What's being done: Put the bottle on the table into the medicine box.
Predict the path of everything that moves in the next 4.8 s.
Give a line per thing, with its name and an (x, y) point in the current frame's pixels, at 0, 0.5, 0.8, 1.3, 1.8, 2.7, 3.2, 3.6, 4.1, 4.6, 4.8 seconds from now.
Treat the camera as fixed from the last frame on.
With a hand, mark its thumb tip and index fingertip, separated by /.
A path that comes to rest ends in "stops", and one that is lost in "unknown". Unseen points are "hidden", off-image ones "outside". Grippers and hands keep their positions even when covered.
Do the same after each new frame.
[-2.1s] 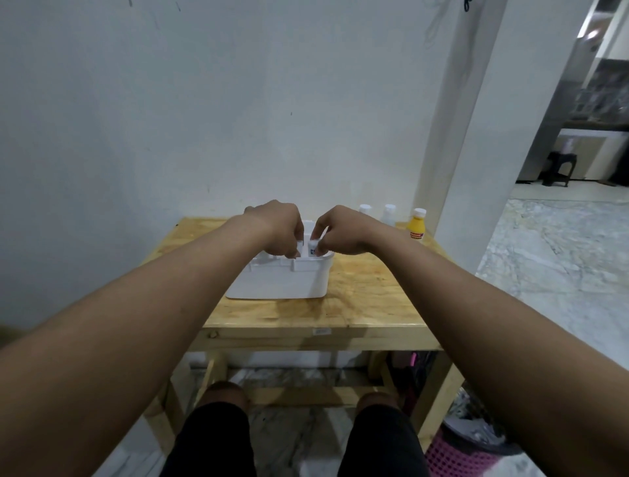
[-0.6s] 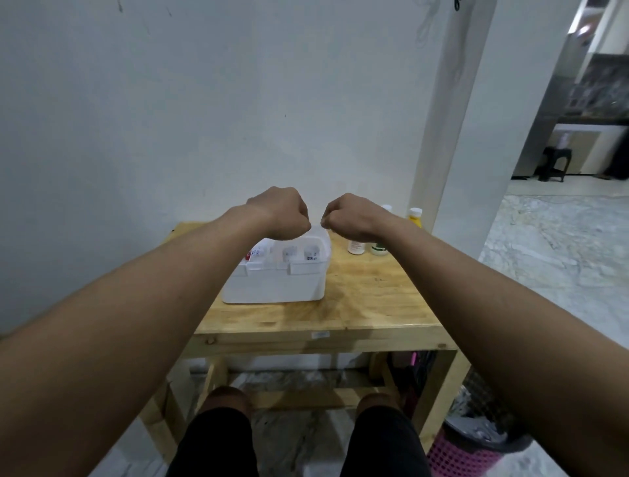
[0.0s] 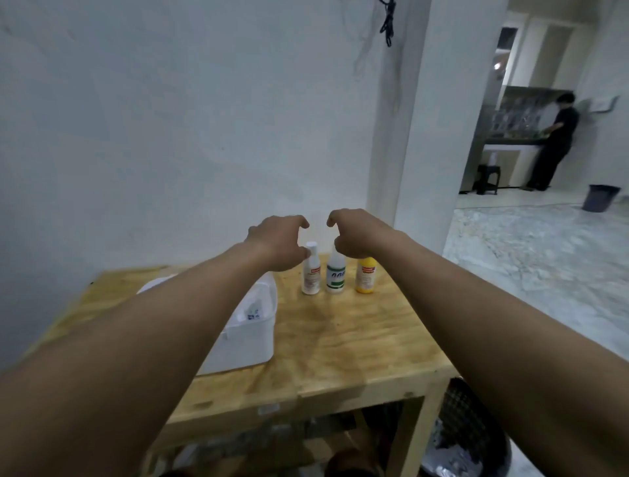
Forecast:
white bottle with red label: (311, 271) (317, 265) (317, 264) (284, 237) (219, 259) (220, 289) (223, 299) (223, 299) (222, 290) stops
white bottle with green label: (336, 270) (336, 269) (336, 268) (326, 234) (269, 240) (250, 281) (250, 292) (250, 292) (252, 285) stops
left hand: (311, 249)/(306, 223) (323, 255)/(315, 239) (319, 252)/(316, 241) (288, 213)/(288, 201) (232, 225)/(235, 213) (227, 268)/(232, 254) (225, 277)/(231, 263) (224, 276)/(230, 262) (198, 283)/(206, 282) (227, 334)/(212, 306) (228, 337)/(207, 306)
right hand: (340, 237)/(329, 220) (338, 248)/(337, 238) (338, 244)/(335, 240) (326, 208)/(327, 201) (270, 212)/(278, 204) (251, 257)/(256, 253) (253, 275)/(256, 267) (249, 276)/(253, 261) (286, 248)/(279, 239) (346, 259)/(342, 243) (358, 259)/(356, 243)

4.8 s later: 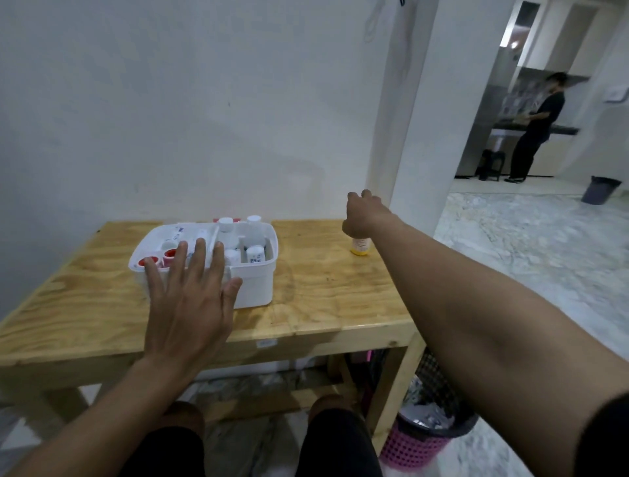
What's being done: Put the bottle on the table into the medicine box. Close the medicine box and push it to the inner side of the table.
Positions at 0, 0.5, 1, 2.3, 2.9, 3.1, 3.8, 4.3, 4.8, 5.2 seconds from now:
white medicine box with clear lid and red latch: (209, 269) (209, 269) (209, 269) (209, 269) (209, 269) (209, 269) (209, 269) (206, 271) (199, 271) (195, 274)
yellow bottle with white cap: (361, 241) (353, 238) (296, 204) (238, 248) stops
left hand: (230, 277)/(211, 250) (232, 279)/(211, 248) (232, 278)/(211, 245) (224, 279)/(206, 245) (201, 232)/(193, 208) (178, 195)/(179, 192) (163, 220)/(165, 225) (149, 196)/(164, 195) (127, 162)/(152, 189) (128, 176)/(148, 207)
right hand: (355, 220)/(354, 206) (359, 217)/(355, 210) (300, 178)/(297, 171) (250, 234)/(247, 228) (256, 200)/(250, 206) (262, 196)/(266, 206) (275, 220)/(268, 224) (259, 163)/(266, 194) (269, 155)/(268, 184) (263, 192)/(260, 204)

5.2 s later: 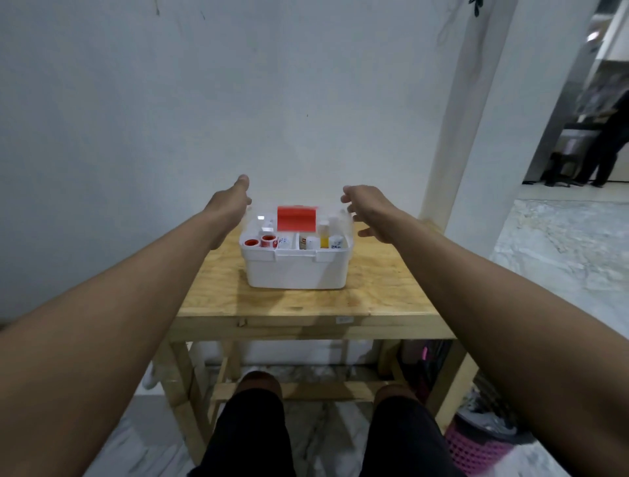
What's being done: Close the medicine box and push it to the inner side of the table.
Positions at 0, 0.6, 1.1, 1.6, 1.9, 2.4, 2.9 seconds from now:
white medicine box with clear lid and red latch: (297, 254) (297, 258) (297, 259) (297, 256) (311, 243) (338, 206) (339, 204)
left hand: (243, 175)/(249, 201) (287, 232)/(254, 207) (289, 263)/(259, 215) (279, 278)/(248, 216) (292, 265)/(265, 204) (320, 230)/(290, 185) (324, 223)/(305, 191)
right hand: (346, 189)/(339, 201) (303, 243)/(335, 208) (309, 263)/(332, 214) (320, 277)/(342, 215) (334, 265)/(357, 209) (351, 228)/(366, 202) (351, 225)/(364, 201)

